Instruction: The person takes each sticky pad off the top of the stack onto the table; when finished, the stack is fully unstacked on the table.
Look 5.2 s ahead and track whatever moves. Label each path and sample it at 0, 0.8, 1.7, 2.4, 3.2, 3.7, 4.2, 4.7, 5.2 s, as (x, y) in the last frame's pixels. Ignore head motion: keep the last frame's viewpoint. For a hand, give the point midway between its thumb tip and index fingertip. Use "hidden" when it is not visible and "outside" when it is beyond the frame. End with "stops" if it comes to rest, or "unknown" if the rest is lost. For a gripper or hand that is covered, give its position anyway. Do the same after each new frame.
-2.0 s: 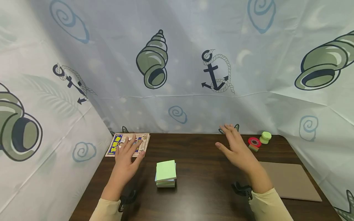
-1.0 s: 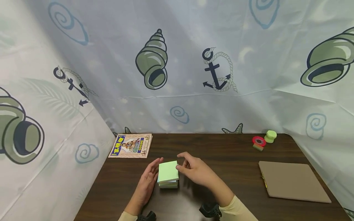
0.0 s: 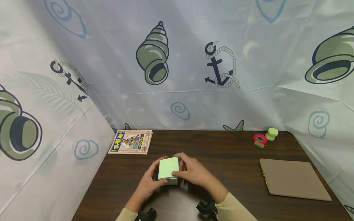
green sticky note pad: (169, 168) (175, 162) (187, 139) (181, 143) stops
right hand: (168, 164) (177, 159) (188, 140) (181, 143) (180, 144) (181, 145) (181, 154) (173, 163) (170, 167)

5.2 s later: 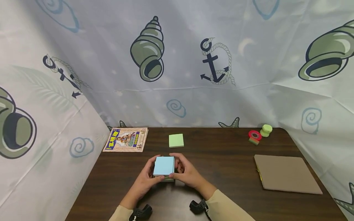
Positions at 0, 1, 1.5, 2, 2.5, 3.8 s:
blue sticky note pad: (164, 166) (167, 163) (176, 153) (187, 146) (199, 137) (195, 140)
right hand: (165, 165) (168, 161) (177, 151) (186, 149) (197, 142) (191, 145)

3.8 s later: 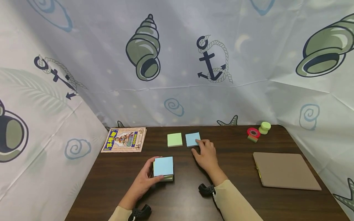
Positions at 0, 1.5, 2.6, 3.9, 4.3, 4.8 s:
blue sticky note pad: (163, 166) (163, 166) (164, 166) (172, 157) (184, 150) (207, 139)
right hand: (189, 145) (177, 148) (164, 163) (174, 154) (186, 146) (208, 136)

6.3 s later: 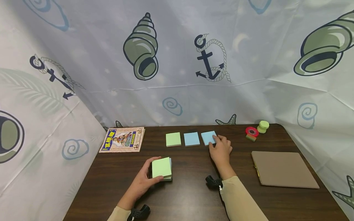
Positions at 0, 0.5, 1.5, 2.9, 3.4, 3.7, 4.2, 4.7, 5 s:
green sticky note pad: (161, 167) (161, 167) (161, 167) (164, 166) (166, 163) (171, 158) (181, 154) stops
right hand: (206, 138) (208, 137) (175, 150) (164, 164) (167, 160) (172, 156) (181, 150) (180, 152) (178, 153)

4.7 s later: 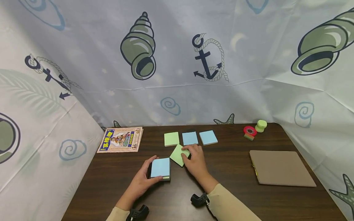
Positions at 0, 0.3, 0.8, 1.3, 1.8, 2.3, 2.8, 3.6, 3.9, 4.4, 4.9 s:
blue sticky note pad: (160, 168) (160, 168) (160, 168) (160, 168) (160, 168) (160, 168) (160, 168) (161, 167) (164, 165) (177, 158) (194, 152)
right hand: (178, 151) (177, 153) (176, 153) (177, 152) (176, 149) (169, 155) (162, 164) (161, 166) (163, 164) (176, 154) (193, 144)

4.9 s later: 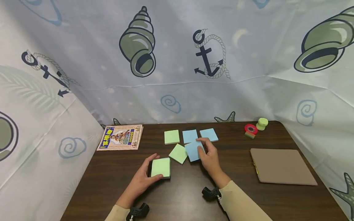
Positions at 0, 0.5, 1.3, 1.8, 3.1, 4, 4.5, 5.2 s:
green sticky note pad: (160, 168) (160, 168) (160, 168) (160, 168) (160, 168) (162, 167) (163, 168) (182, 161)
right hand: (193, 143) (198, 143) (198, 144) (198, 141) (164, 164) (163, 166) (165, 167) (185, 155)

